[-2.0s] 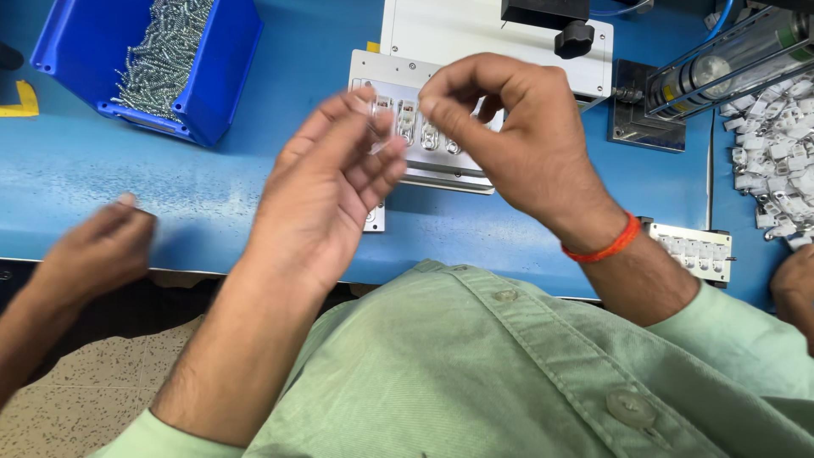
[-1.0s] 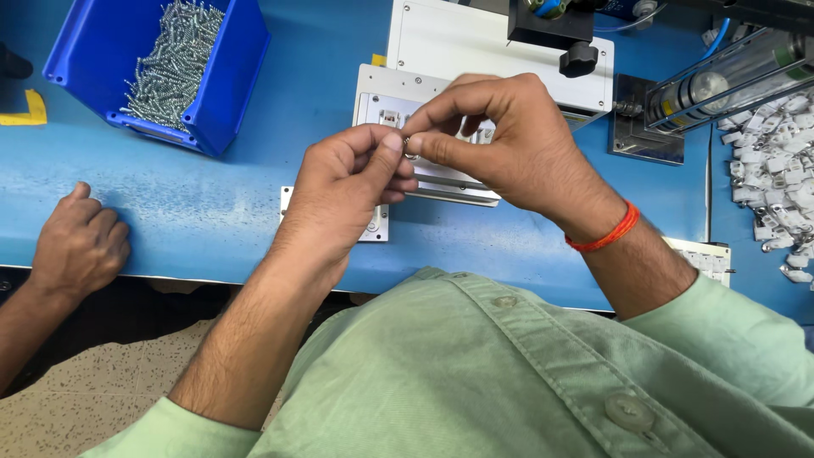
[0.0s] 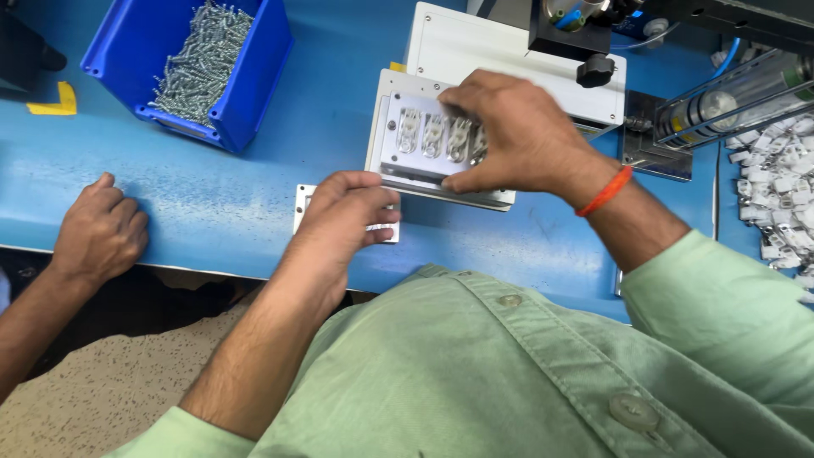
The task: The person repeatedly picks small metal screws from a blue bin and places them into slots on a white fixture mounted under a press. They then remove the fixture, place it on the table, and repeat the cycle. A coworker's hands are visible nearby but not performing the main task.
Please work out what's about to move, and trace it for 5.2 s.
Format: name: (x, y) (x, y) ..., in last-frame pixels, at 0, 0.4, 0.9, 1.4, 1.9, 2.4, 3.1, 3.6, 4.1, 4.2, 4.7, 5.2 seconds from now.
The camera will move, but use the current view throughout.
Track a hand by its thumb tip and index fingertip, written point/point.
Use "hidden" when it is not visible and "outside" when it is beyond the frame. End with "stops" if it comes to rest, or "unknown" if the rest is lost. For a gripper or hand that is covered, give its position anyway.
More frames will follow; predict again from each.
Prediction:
metal fixture with white parts: (454, 137) (272, 75) (159, 49) (193, 45) hidden hidden hidden hidden hidden hidden hidden hidden
metal fixture with white parts: (722, 268) (722, 268) (722, 268) (718, 266) (568, 154) (506, 140) (540, 154) (556, 148) stops
empty five-slot metal fixture: (346, 214) (346, 214) (346, 214) (346, 214) (346, 214) (346, 214) (346, 214) (346, 214) (363, 218) (362, 214) (494, 226) (666, 211)
left hand: (388, 187)/(382, 177) (262, 85)/(270, 76) (140, 50)/(146, 43) (259, 142)/(226, 130) (408, 218)/(351, 141) (408, 229)/(365, 130) (385, 236)/(390, 141) (402, 266)/(341, 194) (332, 230)/(288, 204) (338, 226)/(299, 197) (442, 230)/(419, 198) (349, 251)/(326, 216)
right hand: (448, 188)/(444, 95) (341, 169)/(339, 7) (581, 254)/(577, 219) (694, 297)/(702, 239) (478, 188)/(498, 101) (438, 186)/(454, 95) (517, 204)/(525, 114) unknown

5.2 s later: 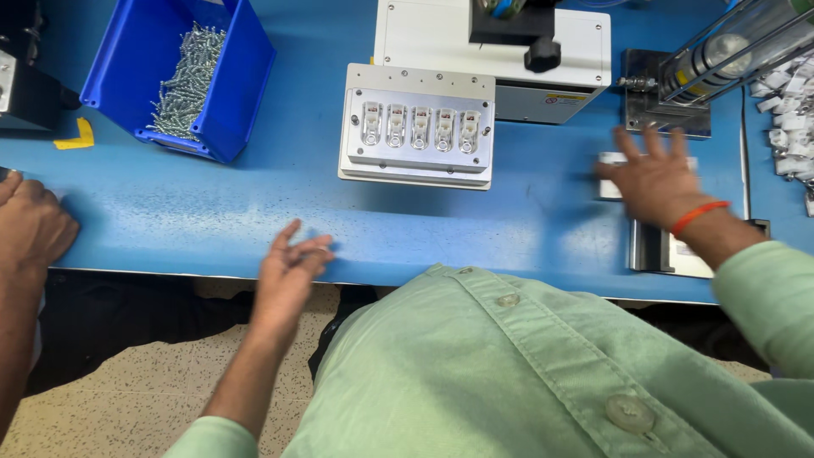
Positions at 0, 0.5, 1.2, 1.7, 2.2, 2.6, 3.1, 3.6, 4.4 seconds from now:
empty five-slot metal fixture: (646, 177) (710, 166) (710, 166) (710, 166) (710, 166) (710, 166) (710, 166) (710, 166) hidden
bunch of small metal screws: hidden hidden hidden (192, 85) (176, 85) (147, 76) (145, 79) (465, 113) (504, 166)
left hand: (319, 252)/(299, 222) (175, 97)/(160, 76) (196, 107)/(195, 97) (207, 108)/(205, 71) (184, 84)/(179, 81) (135, 64)/(149, 56) (126, 51)/(152, 38) (474, 115)/(487, 138) (513, 137)/(537, 180)
right hand: (634, 189)/(596, 165) (514, 286)/(526, 203) (502, 281)/(519, 201) (502, 278)/(519, 200) (502, 279)/(518, 200) (502, 280)/(519, 200) (517, 262)/(528, 211) (517, 133)/(510, 110) (566, 148)/(550, 132)

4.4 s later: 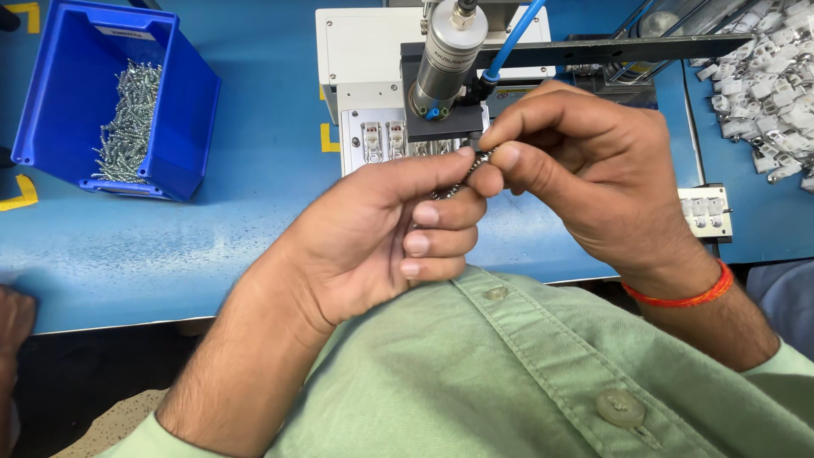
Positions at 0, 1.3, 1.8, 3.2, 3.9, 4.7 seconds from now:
bunch of small metal screws: (455, 181) (413, 201) (458, 189) (415, 193) (426, 189) (394, 142)
left hand: (459, 153)/(487, 193) (419, 194)/(441, 191) (469, 164)/(472, 178) (415, 187)/(427, 185) (419, 166)/(446, 182) (387, 116)/(405, 129)
right hand: (512, 158)/(497, 143) (495, 134)/(498, 122) (485, 165)/(472, 150) (498, 130)/(500, 120) (442, 187)/(433, 159) (432, 127)/(417, 139)

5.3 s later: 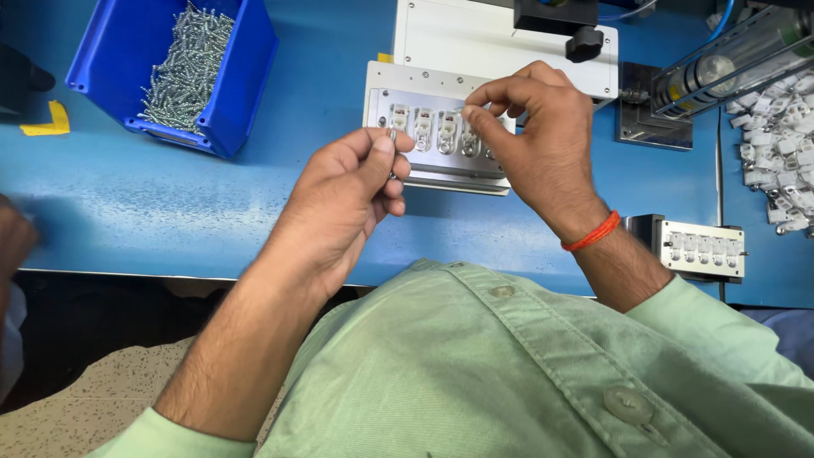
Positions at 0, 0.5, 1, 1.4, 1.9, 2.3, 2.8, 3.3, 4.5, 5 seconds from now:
metal fixture with white parts: (445, 135) (445, 135) (445, 135) (445, 135) (445, 135) (445, 135) (445, 135) (445, 135) (441, 133) (200, 27)
bunch of small metal screws: (393, 153) (416, 167) (415, 159) (390, 167) (394, 148) (393, 145) (391, 141) (397, 122) hidden hidden
left hand: (390, 137)/(412, 148) (409, 161)/(429, 169) (412, 148)/(435, 138) (379, 165)/(390, 148) (381, 151)/(390, 134) (381, 148)/(390, 133) (378, 143)/(387, 128) (387, 123)/(387, 109) (313, 170)/(326, 163) (258, 243)/(265, 230)
right hand: (469, 111)/(472, 105) (452, 130)/(449, 104) (453, 104)/(456, 96) (435, 126)/(439, 117) (439, 107)/(445, 108) (444, 108)/(455, 105) (433, 120)/(434, 100) (421, 113)/(425, 102) (434, 185)/(432, 48) (216, 82)/(231, 19)

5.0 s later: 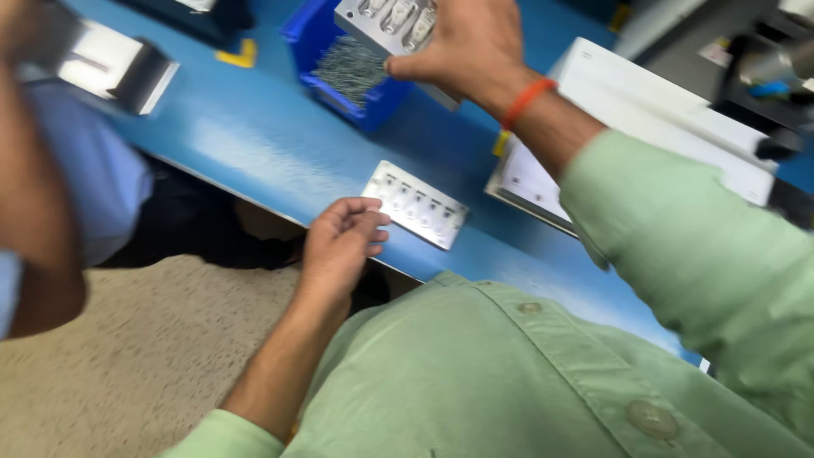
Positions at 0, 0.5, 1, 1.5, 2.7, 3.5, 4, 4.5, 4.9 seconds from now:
metal fixture with white parts: (401, 23) (388, 29) (374, 35) hidden hidden hidden hidden hidden hidden
metal fixture with white parts: outside outside outside outside (608, 175) (656, 173) stops
empty five-slot metal fixture: (415, 205) (415, 205) (425, 207) (785, 296) outside stops
bunch of small metal screws: hidden hidden hidden hidden hidden hidden hidden (364, 45) (338, 19)
left hand: (374, 214)/(380, 205) (331, 216)/(341, 211) (377, 190)/(389, 195) (465, 191)/(472, 201) (491, 248)/(515, 145) (471, 254)/(490, 163) (359, 19)/outside (363, 53)/(364, 48) (325, 9)/(334, 6)

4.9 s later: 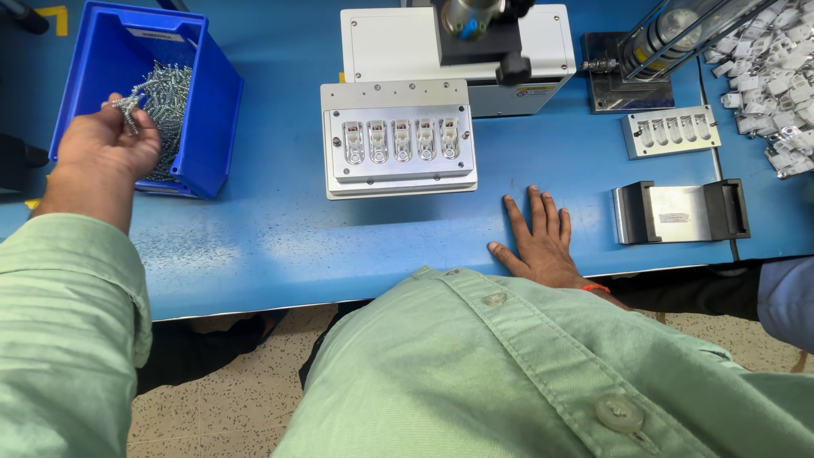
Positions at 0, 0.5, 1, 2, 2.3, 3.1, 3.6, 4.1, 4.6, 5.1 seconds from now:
bunch of small metal screws: (128, 108) (146, 115) (139, 98) (151, 106) (137, 81) (445, 147) (442, 172) (423, 194) (419, 185) (462, 196)
small metal screw: hidden hidden hidden hidden hidden (459, 153) (528, 115) (503, 137) hidden hidden
left hand: (107, 107)/(116, 98) (124, 92)/(137, 97) (115, 85)/(135, 95) (145, 90)/(149, 87) (147, 84)/(149, 75) (432, 137)/(457, 134) (435, 163)/(456, 166) (432, 179)/(447, 193) (445, 180)/(453, 191) (491, 189)/(498, 205)
right hand: (492, 248)/(508, 202) (493, 249)/(509, 201) (494, 247)/(510, 201) (492, 248)/(509, 198) (532, 225)/(529, 207) (486, 152)/(475, 131) (541, 117)/(544, 104) (511, 134)/(505, 123) (509, 137)/(520, 120) (513, 201)/(507, 184)

